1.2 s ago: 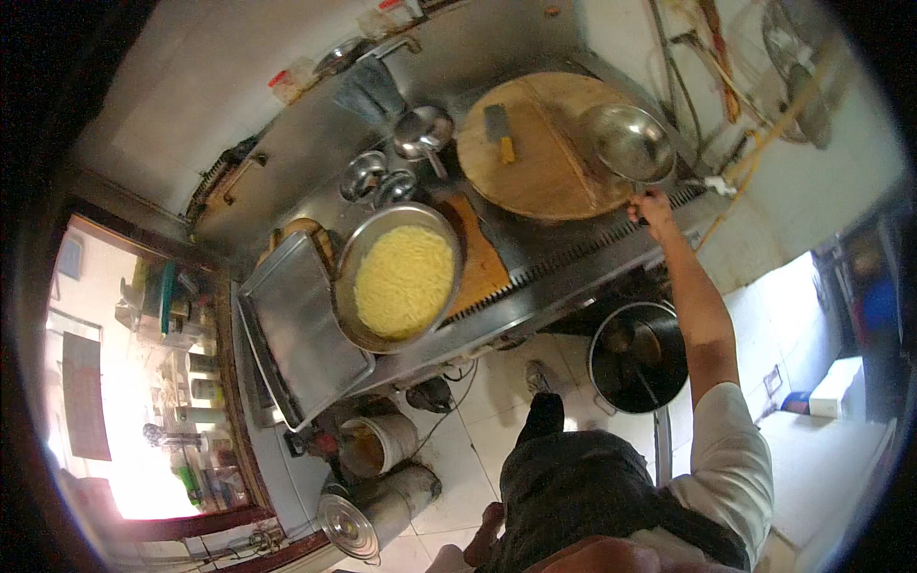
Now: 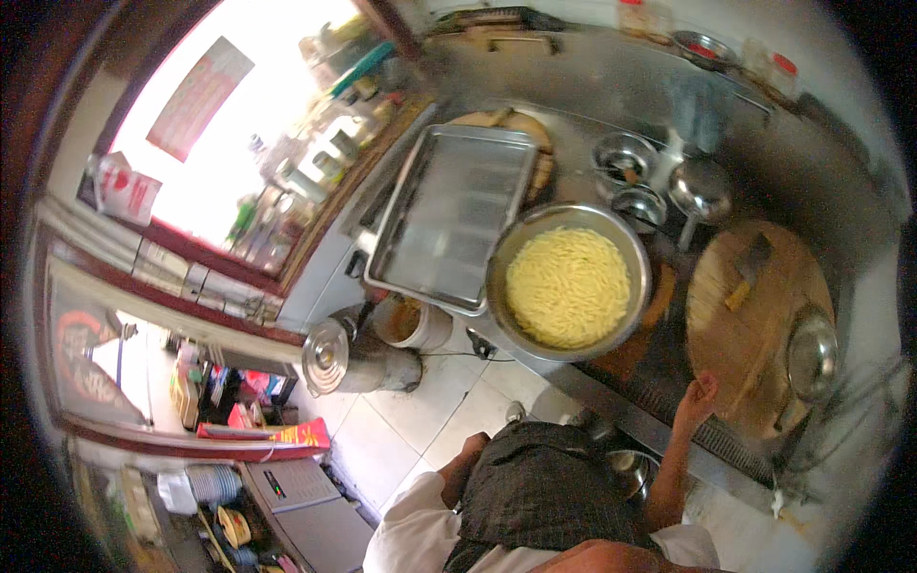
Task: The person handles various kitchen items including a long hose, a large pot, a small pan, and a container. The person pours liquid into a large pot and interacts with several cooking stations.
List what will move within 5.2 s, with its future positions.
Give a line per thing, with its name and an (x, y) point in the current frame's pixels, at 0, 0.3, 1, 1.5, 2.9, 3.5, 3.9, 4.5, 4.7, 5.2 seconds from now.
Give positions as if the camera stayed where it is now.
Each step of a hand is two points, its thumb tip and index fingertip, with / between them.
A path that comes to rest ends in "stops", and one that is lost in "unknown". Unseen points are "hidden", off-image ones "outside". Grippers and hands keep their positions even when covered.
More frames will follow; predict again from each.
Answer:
small steel pan with handle: (699, 188) (699, 188) (699, 188) (705, 191) (249, 470) (289, 569) outside stops
left hand: (491, 445)/(486, 444) (485, 444)/(481, 443) (474, 456)/(473, 457) (486, 461)/(489, 462) (355, 509)/(360, 502) (315, 554)/(321, 552) outside outside outside outside
right hand: (701, 380)/(705, 375) (668, 355)/(668, 354) (695, 285)/(698, 283) (694, 225)/(689, 234) (332, 508)/(334, 502) (321, 556)/(327, 555) (312, 534)/(314, 533) (321, 536)/(323, 535) (322, 554)/(322, 553) outside

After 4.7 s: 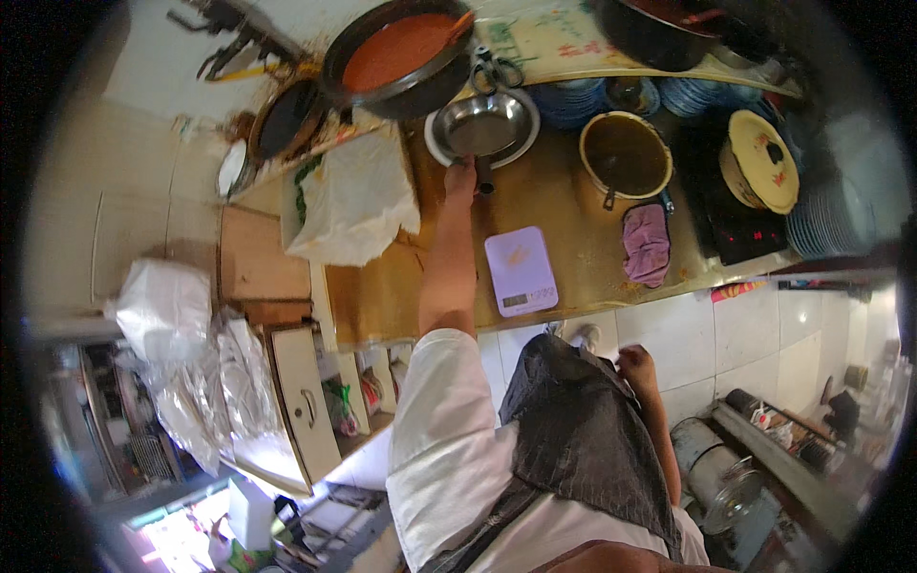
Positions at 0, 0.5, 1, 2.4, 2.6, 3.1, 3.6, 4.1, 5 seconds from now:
lilac digital kitchen scale: (520, 269) (520, 272) (372, 504) (212, 500) (188, 489) (140, 438) (137, 391) (136, 378) (134, 406)
left hand: (471, 161)/(476, 173) (512, 295)/(502, 287) (412, 506)/(399, 505) (230, 510)/(232, 510) (207, 497)/(207, 498) (233, 499)/(232, 500) (265, 494)/(265, 493) (263, 478)/(263, 478) (254, 485)/(254, 485)
right hand: (622, 358)/(623, 354) (557, 290)/(557, 272) (417, 495)/(395, 468) (228, 501)/(225, 494) (204, 487)/(203, 483) (148, 425)/(148, 423) (141, 378)/(142, 378) (140, 365)/(143, 365) (232, 461)/(232, 459)

